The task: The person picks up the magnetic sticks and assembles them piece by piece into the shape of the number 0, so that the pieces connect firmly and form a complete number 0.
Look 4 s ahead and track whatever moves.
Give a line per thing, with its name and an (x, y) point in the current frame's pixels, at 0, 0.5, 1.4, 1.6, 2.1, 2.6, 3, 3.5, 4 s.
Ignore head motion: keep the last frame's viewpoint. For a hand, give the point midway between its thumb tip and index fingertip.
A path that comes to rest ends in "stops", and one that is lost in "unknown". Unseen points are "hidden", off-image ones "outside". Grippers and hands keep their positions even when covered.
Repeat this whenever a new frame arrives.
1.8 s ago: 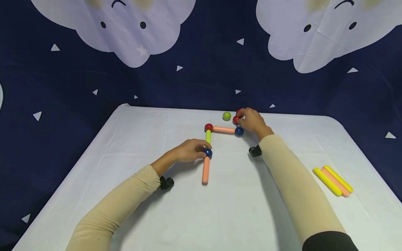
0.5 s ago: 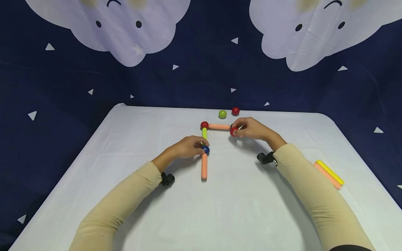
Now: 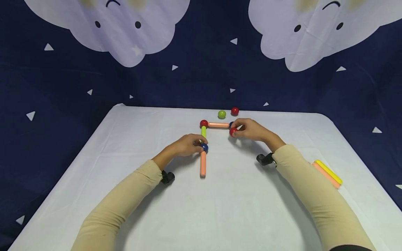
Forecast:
red magnetic ball: (233, 132) (227, 150) (210, 185) (206, 183) (205, 180) stops
left hand: (206, 147) (206, 146) (206, 146) (206, 146) (206, 146) (206, 145) (204, 140) (201, 167) (207, 177)
right hand: (233, 132) (225, 151) (209, 186) (206, 184) (205, 182) (205, 181) (212, 175) (275, 163) (315, 172)

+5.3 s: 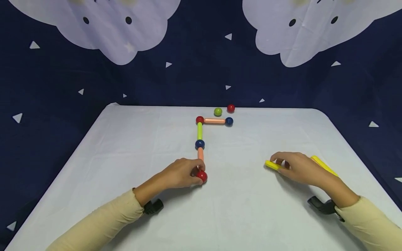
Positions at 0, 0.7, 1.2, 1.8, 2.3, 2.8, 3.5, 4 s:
yellow magnetic stick: (278, 168) (234, 169) (222, 176) stops
right hand: (275, 166) (231, 168) (219, 175) (219, 170) (221, 121) (217, 108) (219, 112) (215, 106)

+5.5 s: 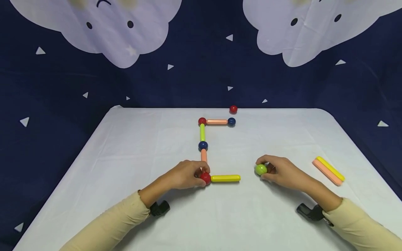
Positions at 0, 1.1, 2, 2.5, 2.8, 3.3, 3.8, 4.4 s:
green magnetic ball: (261, 169) (246, 178) stops
peach magnetic stick: (327, 173) (327, 173) (327, 173) (327, 173) (326, 174) (318, 174) (315, 176) (316, 179)
left hand: (208, 181) (208, 182) (204, 168) (199, 143) (202, 144) (203, 145) stops
right hand: (260, 172) (248, 179) (260, 171) (314, 157) (318, 165) (315, 167) (305, 168) (310, 171)

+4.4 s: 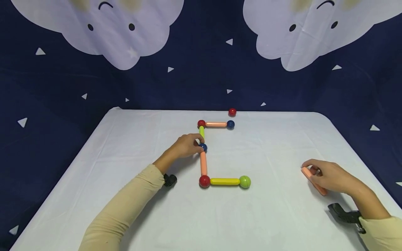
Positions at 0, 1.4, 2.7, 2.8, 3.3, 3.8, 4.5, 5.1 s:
peach magnetic stick: (314, 181) (246, 153) (241, 161) stops
right hand: (308, 174) (245, 145) (240, 154) (240, 154) (239, 155) (238, 157) (244, 132) (240, 114)

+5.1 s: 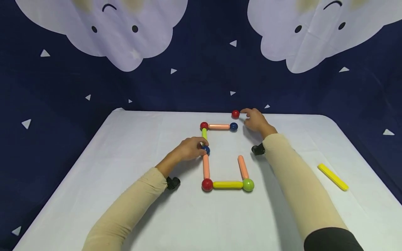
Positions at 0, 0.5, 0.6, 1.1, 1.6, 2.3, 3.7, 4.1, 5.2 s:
red magnetic ball: (236, 114) (239, 116) (241, 117) (244, 120) (255, 129) (240, 152) stops
right hand: (244, 116) (241, 117) (241, 117) (244, 120) (253, 130) (239, 155) (241, 159) (248, 154) (329, 172)

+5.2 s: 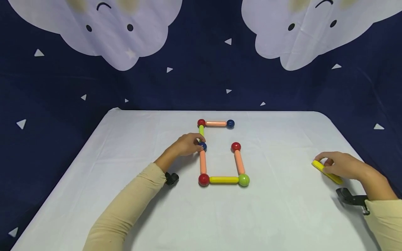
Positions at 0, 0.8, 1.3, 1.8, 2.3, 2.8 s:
yellow magnetic stick: (327, 172) (316, 164) (282, 140) (251, 128) (239, 126) hidden
right hand: (323, 167) (311, 157) (279, 133) (251, 121) (238, 119) unknown

